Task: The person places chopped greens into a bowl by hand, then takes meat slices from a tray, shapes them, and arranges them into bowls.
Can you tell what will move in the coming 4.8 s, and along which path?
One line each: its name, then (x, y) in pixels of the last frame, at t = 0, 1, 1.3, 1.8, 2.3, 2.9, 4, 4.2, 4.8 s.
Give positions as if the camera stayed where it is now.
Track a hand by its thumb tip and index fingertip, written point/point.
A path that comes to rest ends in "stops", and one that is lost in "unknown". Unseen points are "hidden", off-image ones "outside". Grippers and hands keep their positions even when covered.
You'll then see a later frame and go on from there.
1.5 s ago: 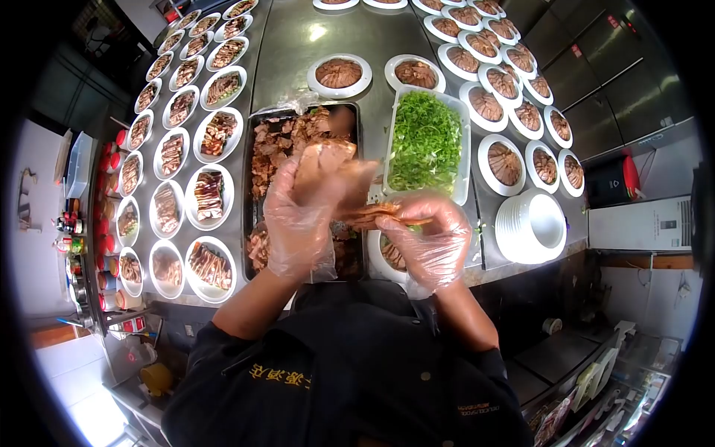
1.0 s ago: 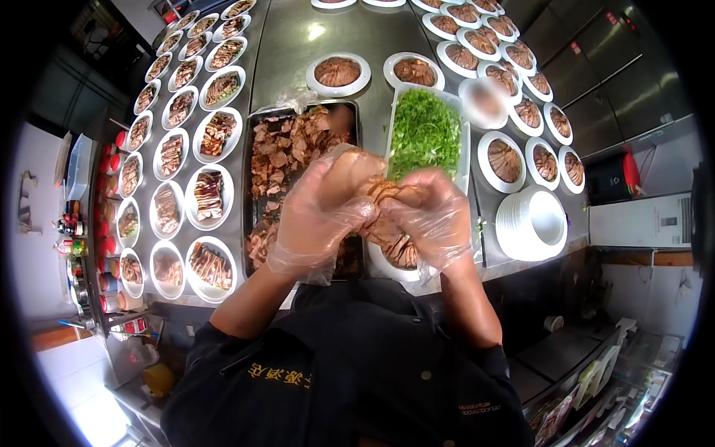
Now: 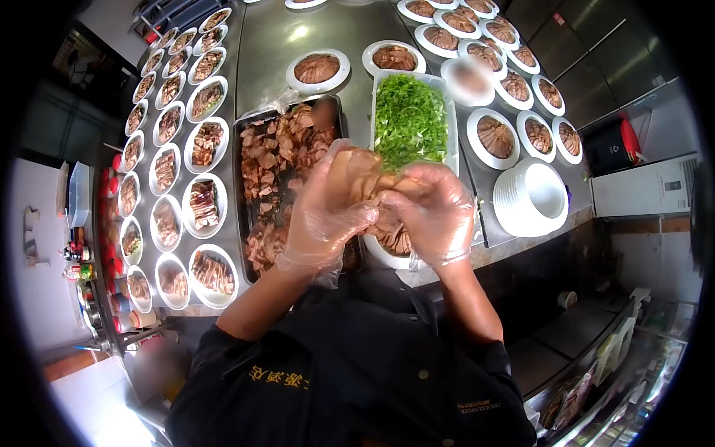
large stack of meat slices: (366, 184) (331, 201) (376, 201) (428, 220) (453, 218) (424, 222) (409, 231) (413, 230) (413, 225)
left hand: (376, 212)/(351, 145) (330, 208)/(303, 160) (371, 218)/(336, 170) (433, 232)/(389, 200) (465, 230)/(416, 196) (415, 234)/(385, 210) (430, 248)/(419, 246) (418, 240)/(407, 233) (412, 223)/(404, 220)
right hand: (385, 195)/(402, 174) (353, 217)/(354, 188) (393, 214)/(387, 178) (444, 222)/(431, 202) (457, 227)/(445, 209) (434, 208)/(420, 203) (420, 220)/(402, 206) (418, 225)/(399, 212) (421, 211)/(404, 204)

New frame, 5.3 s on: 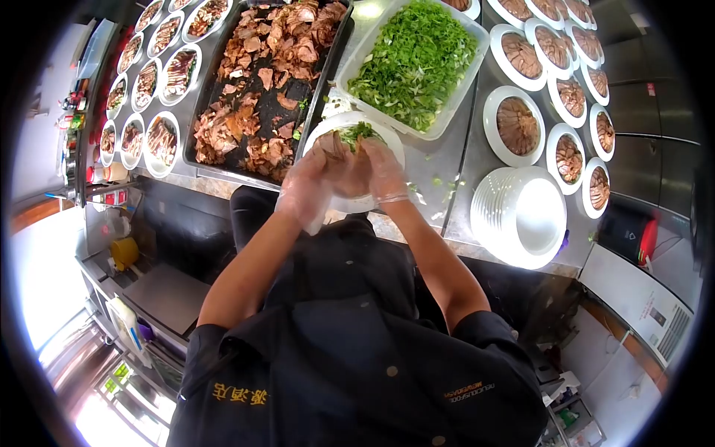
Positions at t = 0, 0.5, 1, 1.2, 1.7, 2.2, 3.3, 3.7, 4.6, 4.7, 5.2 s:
large stack of meat slices: (346, 164) (345, 160) (347, 162) (346, 168) (336, 173) (324, 176) (353, 170) (347, 143) (362, 148) stops
left hand: (324, 151)/(339, 139) (340, 161)/(348, 147) (342, 179)/(333, 142) (317, 153)/(351, 131) (302, 154)/(333, 145) (297, 158)/(326, 138) (334, 172)/(327, 156) (340, 118)/(338, 108) (357, 141)/(348, 130) (357, 145)/(349, 137) (358, 147)/(352, 140)
right hand: (373, 163)/(364, 144) (349, 162)/(354, 139) (341, 178)/(350, 149) (352, 174)/(360, 141) (358, 187)/(355, 159) (348, 177)/(346, 161) (357, 190)/(353, 177) (374, 155)/(362, 144) (376, 167)/(371, 153) stops

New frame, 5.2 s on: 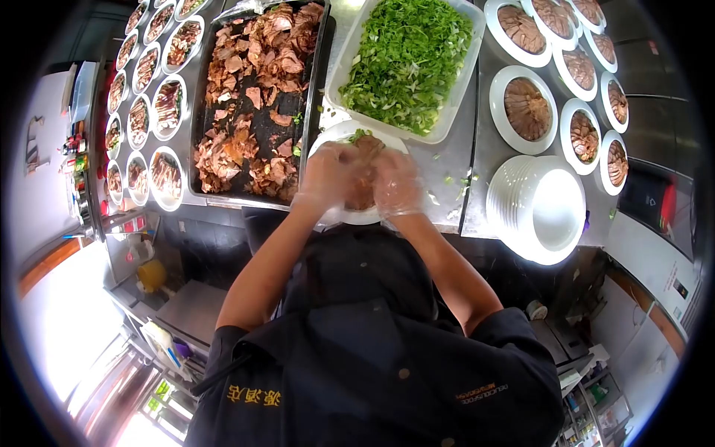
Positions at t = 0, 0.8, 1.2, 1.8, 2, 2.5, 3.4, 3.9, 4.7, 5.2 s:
left hand: (358, 163)/(352, 155) (367, 171)/(366, 159) (346, 165)/(352, 155) (343, 164)/(357, 148) (344, 163)/(357, 148) (351, 164)/(365, 147) (352, 165)/(360, 149) (353, 159)/(364, 142) (310, 117)/(314, 113) (279, 24)/(276, 8)
right hand: (381, 175)/(375, 160) (371, 165)/(374, 164) (365, 166)/(368, 173) (375, 160)/(376, 163) (374, 159)/(375, 162) (381, 160)/(378, 166) (385, 152)/(389, 159) (372, 158)/(374, 150) (353, 162)/(352, 148) (414, 129)/(433, 137)

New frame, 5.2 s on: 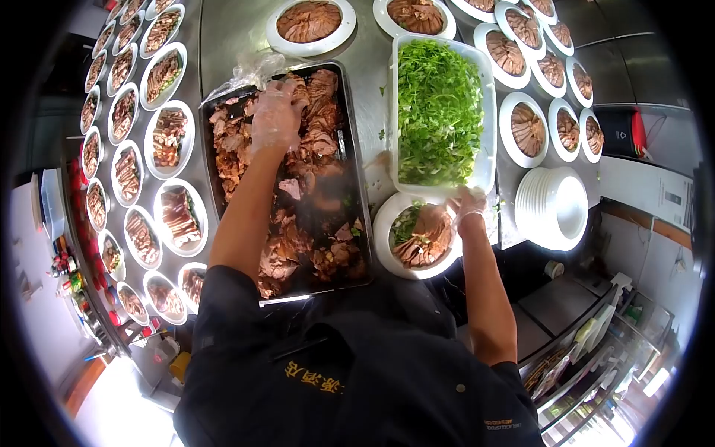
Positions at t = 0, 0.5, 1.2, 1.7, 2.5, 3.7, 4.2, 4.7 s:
handful of meat slices: (288, 89) (301, 95) (407, 243) (408, 301) (316, 376) (291, 384) (324, 347) (320, 384)
left hand: (302, 104)/(291, 84) (309, 107)/(306, 95) (387, 234)/(385, 209) (376, 304)/(374, 265) (328, 371)/(310, 322) (291, 385)/(306, 329) (304, 338)/(317, 301) (314, 380)/(330, 344)
right hand: (457, 184)/(468, 183) (468, 231)/(479, 228) (457, 200)/(464, 189) (418, 291)/(422, 296) (313, 341)/(324, 342) (303, 353)/(314, 365) (337, 326)/(356, 317) (342, 355)/(366, 362)

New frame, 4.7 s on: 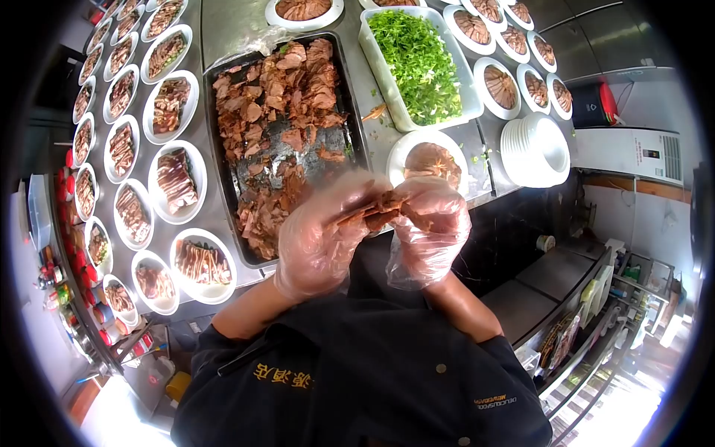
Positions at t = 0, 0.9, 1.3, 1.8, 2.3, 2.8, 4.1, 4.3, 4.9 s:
handful of meat slices: (374, 210) (354, 178) (351, 175) (363, 183) (361, 186) (369, 187) (424, 181) (427, 180) (430, 185)
left hand: (362, 224)/(374, 179) (338, 189)/(317, 153) (330, 183)/(309, 150) (328, 193)/(341, 152) (322, 183)/(357, 168) (343, 186)/(352, 153) (418, 187)/(422, 174) (421, 185)/(425, 168) (416, 161)/(415, 137)
right hand: (383, 216)/(415, 208) (363, 198)/(376, 180) (371, 189)/(382, 182) (363, 197)/(366, 179) (362, 196)/(361, 181) (367, 195)/(367, 182) (426, 194)/(438, 180) (431, 195)/(441, 181) (434, 202)/(420, 186)

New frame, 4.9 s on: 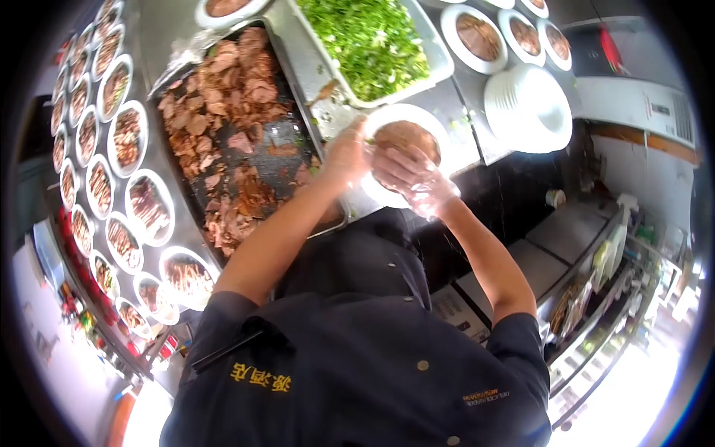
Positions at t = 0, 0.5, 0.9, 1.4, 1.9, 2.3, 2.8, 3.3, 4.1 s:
small bunch of meat slices: hidden (201, 63) (201, 63) (211, 51) (208, 122) (228, 195) (250, 237) (261, 256) (270, 251)
left hand: (373, 143)/(368, 115) (215, 75)/(211, 70) (218, 60)/(214, 40) (219, 59)/(224, 45) (227, 148)/(204, 126) (212, 202)/(244, 162) (246, 223)/(270, 178) (281, 255)/(272, 208) (268, 246)/(277, 204)
right hand: (400, 187)/(379, 171) (399, 194)/(379, 175) (388, 180)/(378, 158) (388, 175)/(384, 154) (314, 170)/(311, 151) (259, 210)/(256, 166) (286, 228)/(289, 206) (296, 236)/(301, 222) (318, 238)/(317, 238)

